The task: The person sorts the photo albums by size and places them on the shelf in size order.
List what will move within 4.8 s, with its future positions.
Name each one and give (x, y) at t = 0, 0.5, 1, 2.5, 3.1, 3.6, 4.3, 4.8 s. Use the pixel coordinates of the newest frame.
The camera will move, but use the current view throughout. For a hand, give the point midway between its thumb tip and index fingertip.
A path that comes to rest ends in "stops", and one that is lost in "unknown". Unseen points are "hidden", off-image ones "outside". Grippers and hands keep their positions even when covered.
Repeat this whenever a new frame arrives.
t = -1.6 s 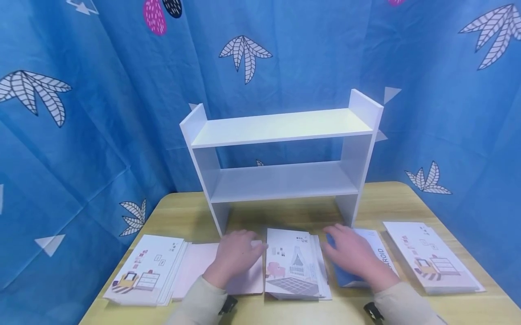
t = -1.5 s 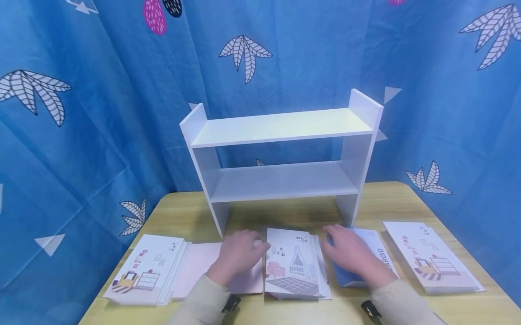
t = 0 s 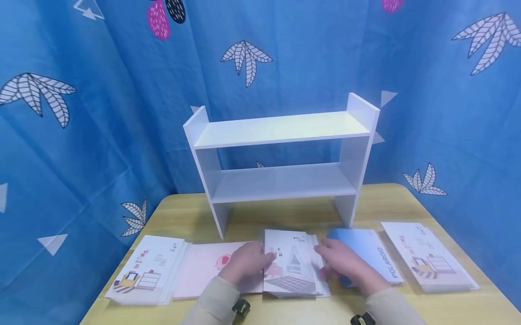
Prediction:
white photo album with tower drawing: (292, 263) (291, 263) (288, 262) (288, 256) (285, 247) (280, 240) (268, 222) (262, 208)
left hand: (266, 261) (266, 260) (264, 259) (263, 257) (257, 248) (249, 241) (240, 221) (236, 206)
right hand: (315, 245) (318, 244) (313, 250) (304, 248) (308, 246) (298, 238) (284, 218) (277, 201)

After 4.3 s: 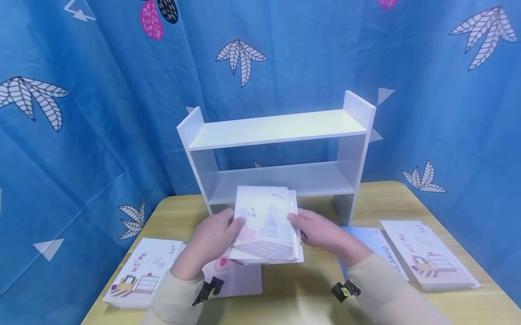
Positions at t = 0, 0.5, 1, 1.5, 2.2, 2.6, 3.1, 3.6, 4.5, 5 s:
white photo album with tower drawing: (265, 224) (259, 210) (249, 193) (244, 186) (236, 182) stops
left hand: (237, 223) (232, 208) (223, 195) (224, 192) (218, 191) (221, 193) (228, 198) (228, 206) (194, 243) (177, 252)
right hand: (281, 220) (274, 202) (264, 185) (260, 181) (250, 186) (250, 183) (258, 187) (269, 208) (262, 261) (261, 263)

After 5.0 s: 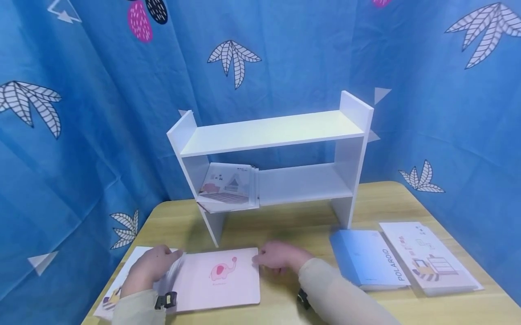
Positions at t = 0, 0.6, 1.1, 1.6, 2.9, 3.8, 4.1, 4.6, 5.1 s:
pink photo album with elephant: (217, 279) (219, 277) (227, 273) (227, 269) (240, 262) (235, 251) (232, 248) (230, 229) (235, 176)
left hand: (171, 257) (181, 272) (193, 269) (191, 256) (202, 261) (194, 247) (187, 239) (178, 216) (171, 165)
right hand: (256, 267) (253, 271) (261, 268) (263, 265) (266, 252) (262, 238) (261, 236) (264, 213) (275, 158)

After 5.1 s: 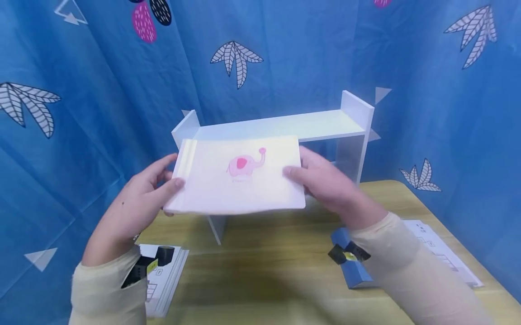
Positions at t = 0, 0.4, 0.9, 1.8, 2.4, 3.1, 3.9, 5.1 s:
pink photo album with elephant: (238, 174) (239, 136) (241, 121) (240, 129) stops
blue Polaroid photo album: (357, 267) (357, 267) (357, 267) (357, 267) (357, 267) (357, 267) (345, 255) (302, 257)
left hand: (176, 163) (185, 135) (203, 134) (200, 143) (208, 161) (257, 225) (270, 241) (274, 259)
right hand: (277, 157) (278, 122) (273, 111) (280, 121) (305, 145) (349, 219) (331, 250) (313, 254)

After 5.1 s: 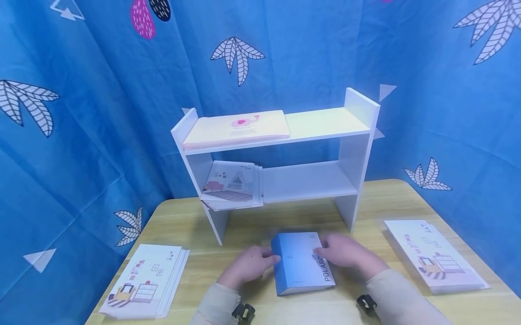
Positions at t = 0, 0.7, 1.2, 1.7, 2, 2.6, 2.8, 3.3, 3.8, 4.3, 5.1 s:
blue Polaroid photo album: (302, 262) (290, 260) (286, 255) (288, 253) (288, 248) (293, 240) (297, 232) (310, 184) (328, 128) (329, 120) (326, 118)
left hand: (275, 257) (270, 252) (267, 245) (266, 241) (268, 236) (266, 238) (269, 241) (276, 202) (298, 146) (301, 134) (299, 150)
right hand: (314, 253) (301, 262) (300, 264) (303, 258) (301, 253) (306, 242) (310, 232) (330, 179) (354, 128) (349, 137) (341, 157)

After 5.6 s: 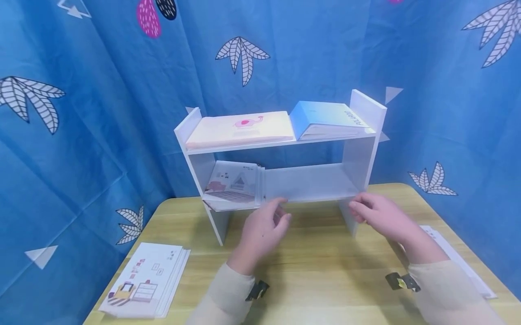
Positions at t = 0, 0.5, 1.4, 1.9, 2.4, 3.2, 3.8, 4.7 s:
white photo album with forklift drawing: (452, 255) (452, 255) (400, 262) (356, 277) (306, 273) (298, 266) (299, 268) (291, 268)
left hand: (286, 208) (273, 228) (284, 246) (284, 251) (276, 256) (272, 263) (269, 263) (263, 262)
right hand: (348, 206) (385, 217) (398, 241) (353, 257) (301, 253) (314, 257) (321, 247) (311, 252)

